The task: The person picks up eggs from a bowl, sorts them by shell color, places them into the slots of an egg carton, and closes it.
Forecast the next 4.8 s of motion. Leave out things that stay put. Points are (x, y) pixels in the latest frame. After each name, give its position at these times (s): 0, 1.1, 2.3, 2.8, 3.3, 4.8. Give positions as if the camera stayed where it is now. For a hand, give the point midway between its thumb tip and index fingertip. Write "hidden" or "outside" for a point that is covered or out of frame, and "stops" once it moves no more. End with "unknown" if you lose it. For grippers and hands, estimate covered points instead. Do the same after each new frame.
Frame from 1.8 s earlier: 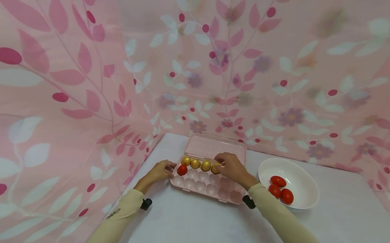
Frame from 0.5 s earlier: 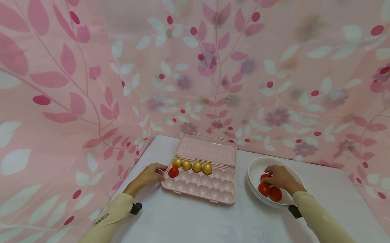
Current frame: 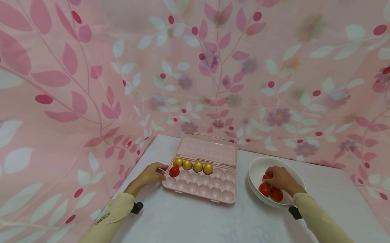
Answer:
red egg: (268, 178) (258, 164) (204, 162) (190, 165) (185, 171) (185, 174)
right hand: (264, 181) (254, 165) (199, 163) (186, 167) (181, 173) (195, 168)

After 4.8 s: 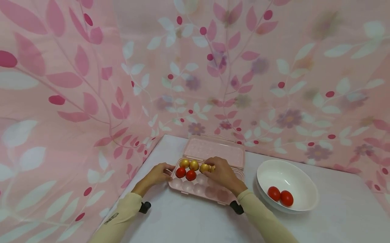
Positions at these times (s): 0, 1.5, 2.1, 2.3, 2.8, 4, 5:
red egg: (286, 198) (286, 198) (286, 196) (286, 195) (284, 186) (234, 170) (207, 172)
right hand: (202, 169) (282, 194) (282, 197) (283, 196) (280, 187) (230, 171) (202, 174)

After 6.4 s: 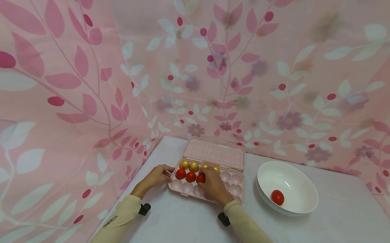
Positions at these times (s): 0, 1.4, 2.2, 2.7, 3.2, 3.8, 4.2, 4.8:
red egg: (277, 197) (277, 197) (277, 199) (279, 197) (279, 194) (273, 180) (263, 174) (238, 173)
right hand: (197, 179) (255, 176) (274, 190) (273, 195) (273, 193) (266, 181) (257, 174) (232, 174)

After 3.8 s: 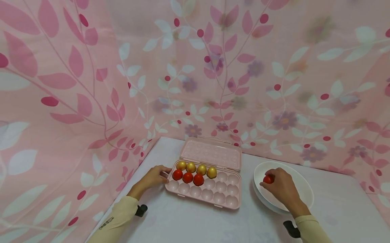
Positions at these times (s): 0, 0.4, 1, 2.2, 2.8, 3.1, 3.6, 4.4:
red egg: (269, 180) (259, 174) (235, 173) (216, 178) (211, 181) stops
right hand: (263, 181) (253, 174) (228, 174) (211, 178) (206, 182) (205, 183) (207, 182) (233, 165)

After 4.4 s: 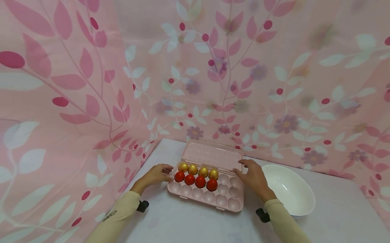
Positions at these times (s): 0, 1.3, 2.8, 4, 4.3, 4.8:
pink plastic egg carton with hinged lid: (208, 176) (209, 176) (208, 174) (209, 174) (208, 179) (207, 185)
left hand: (172, 174) (180, 148) (183, 146) (176, 142) (175, 148) (185, 172)
right hand: (236, 167) (239, 157) (239, 158) (249, 155) (249, 165) (234, 188)

